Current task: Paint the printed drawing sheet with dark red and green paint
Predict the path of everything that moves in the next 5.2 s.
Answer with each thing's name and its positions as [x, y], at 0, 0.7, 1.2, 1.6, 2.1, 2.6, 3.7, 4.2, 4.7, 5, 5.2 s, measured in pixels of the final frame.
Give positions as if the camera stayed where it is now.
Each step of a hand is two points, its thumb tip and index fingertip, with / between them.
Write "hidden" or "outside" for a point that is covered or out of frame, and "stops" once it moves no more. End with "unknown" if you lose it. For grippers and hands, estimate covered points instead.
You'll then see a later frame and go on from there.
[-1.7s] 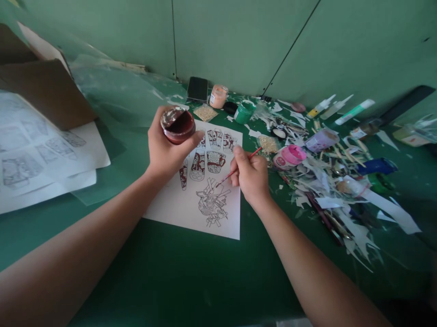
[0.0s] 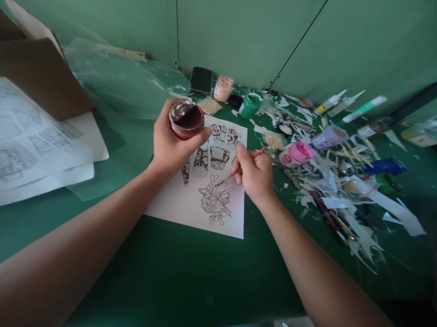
dark red paint jar: [186, 120] [187, 120] [187, 120] [187, 120] [187, 120] [187, 120] [188, 119] [188, 119] [221, 157] [220, 156] [214, 148]
thin red paintbrush: [240, 168] [241, 168] [240, 167] [242, 166] [241, 166] [243, 166] [244, 165] [245, 166] [301, 160] [280, 162] [280, 163]
left hand: [212, 130]/[193, 113] [212, 129]/[193, 113] [213, 128]/[193, 113] [213, 128]/[193, 111] [211, 128]/[194, 111] [215, 129]/[193, 113] [212, 129]/[194, 110] [217, 131]/[194, 113] [226, 167]/[231, 144] [227, 167]/[230, 144] [225, 162]/[224, 135]
right hand: [237, 142]/[234, 172] [236, 142]/[234, 174] [234, 142]/[234, 173] [236, 141]/[236, 173] [235, 142]/[236, 173] [239, 139]/[237, 171] [238, 142]/[238, 173] [237, 143]/[237, 174] [336, 125]/[281, 163] [295, 134]/[258, 165] [309, 126]/[269, 168]

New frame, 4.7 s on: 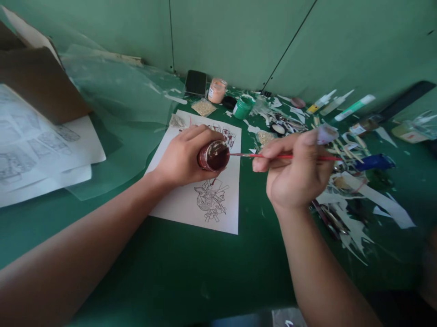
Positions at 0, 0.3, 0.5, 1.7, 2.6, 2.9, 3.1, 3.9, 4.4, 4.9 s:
dark red paint jar: [214, 156] [212, 156] [206, 148] [190, 129] [191, 128] [191, 129] [190, 129] [209, 153] [202, 141] [188, 128]
thin red paintbrush: [283, 157] [265, 160] [267, 161] [238, 169] [238, 170] [238, 169] [239, 169] [282, 158] [273, 165] [240, 169]
left hand: [219, 166]/[223, 144] [219, 166]/[222, 144] [218, 161]/[215, 136] [212, 142]/[195, 120] [210, 139]/[195, 120] [209, 140]/[195, 122] [210, 140]/[194, 120] [218, 163]/[218, 140] [215, 156]/[208, 129] [207, 139]/[193, 118]
right hand: [310, 124]/[266, 160] [276, 133]/[246, 163] [291, 126]/[258, 165] [228, 148]/[231, 171] [227, 150]/[231, 173] [229, 148]/[232, 172] [229, 148]/[233, 174] [304, 129]/[273, 160] [273, 136]/[255, 168] [229, 149]/[233, 174]

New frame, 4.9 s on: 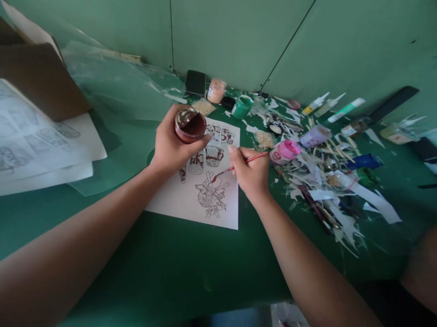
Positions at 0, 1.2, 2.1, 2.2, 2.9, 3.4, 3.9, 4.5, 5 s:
dark red paint jar: [190, 125] [191, 125] [196, 130] [206, 142] [202, 136] [197, 130] stops
thin red paintbrush: [240, 165] [239, 165] [248, 163] [270, 156] [261, 159] [239, 165] stops
left hand: [208, 137]/[195, 116] [210, 136]/[196, 117] [215, 144]/[202, 120] [219, 156]/[213, 130] [215, 151]/[209, 126] [212, 143]/[203, 122] stops
right hand: [230, 146]/[234, 170] [228, 148]/[235, 172] [238, 142]/[241, 169] [273, 131]/[256, 159] [259, 132]/[250, 162] [228, 146]/[233, 169] [229, 146]/[234, 169] [228, 148]/[235, 172] [226, 150]/[233, 174]

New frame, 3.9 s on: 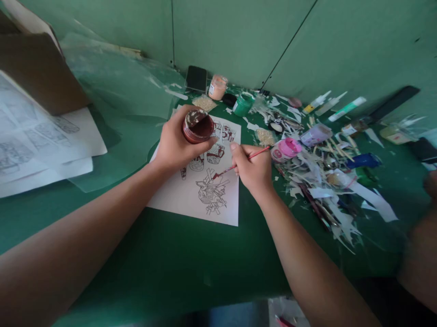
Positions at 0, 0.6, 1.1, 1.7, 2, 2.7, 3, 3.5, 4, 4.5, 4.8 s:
dark red paint jar: [198, 126] [198, 126] [198, 127] [199, 127] [213, 146] [196, 124] stops
thin red paintbrush: [241, 163] [240, 162] [239, 164] [239, 163] [283, 152] [246, 160] [242, 162] stops
left hand: [214, 140]/[203, 118] [213, 140]/[202, 118] [213, 141]/[203, 118] [213, 140]/[203, 118] [218, 156]/[219, 133] [212, 137]/[202, 115] stops
right hand: [230, 143]/[235, 166] [229, 144]/[236, 169] [227, 146]/[234, 170] [226, 147]/[234, 171] [287, 124]/[264, 153] [233, 139]/[237, 167] [229, 142]/[238, 166] [228, 145]/[238, 169] [229, 145]/[239, 170] [228, 145]/[237, 170] [227, 148]/[244, 170]

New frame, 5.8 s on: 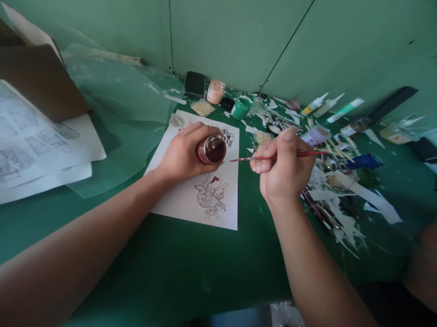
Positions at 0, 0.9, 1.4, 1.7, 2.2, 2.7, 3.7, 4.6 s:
dark red paint jar: [211, 150] [200, 135] stops
thin red paintbrush: [277, 156] [241, 165] stops
left hand: [217, 160]/[221, 138] [213, 148]/[205, 124] stops
right hand: [286, 126]/[262, 158] [225, 147]/[230, 173] [224, 149]/[231, 174] [226, 148]/[232, 173] [225, 150]/[231, 174] [223, 151]/[232, 176] stops

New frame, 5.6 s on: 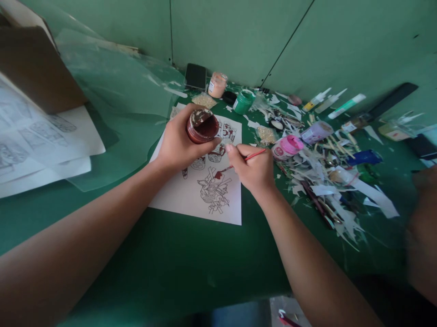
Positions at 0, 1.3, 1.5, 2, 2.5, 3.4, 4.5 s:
dark red paint jar: [202, 126] [202, 126] [202, 126] [203, 126] [202, 125] [214, 145] [208, 132]
thin red paintbrush: [242, 161] [247, 160] [245, 161] [244, 162] [244, 162] [286, 153] [247, 160]
left hand: [217, 142]/[207, 117] [217, 141]/[207, 116] [216, 141]/[207, 117] [217, 140]/[208, 117] [217, 141]/[207, 116] [219, 157]/[223, 133] [218, 145]/[213, 120]
right hand: [227, 145]/[235, 169] [231, 142]/[233, 167] [228, 144]/[233, 170] [227, 146]/[232, 170] [228, 146]/[235, 171] [298, 123]/[268, 155] [234, 139]/[237, 166]

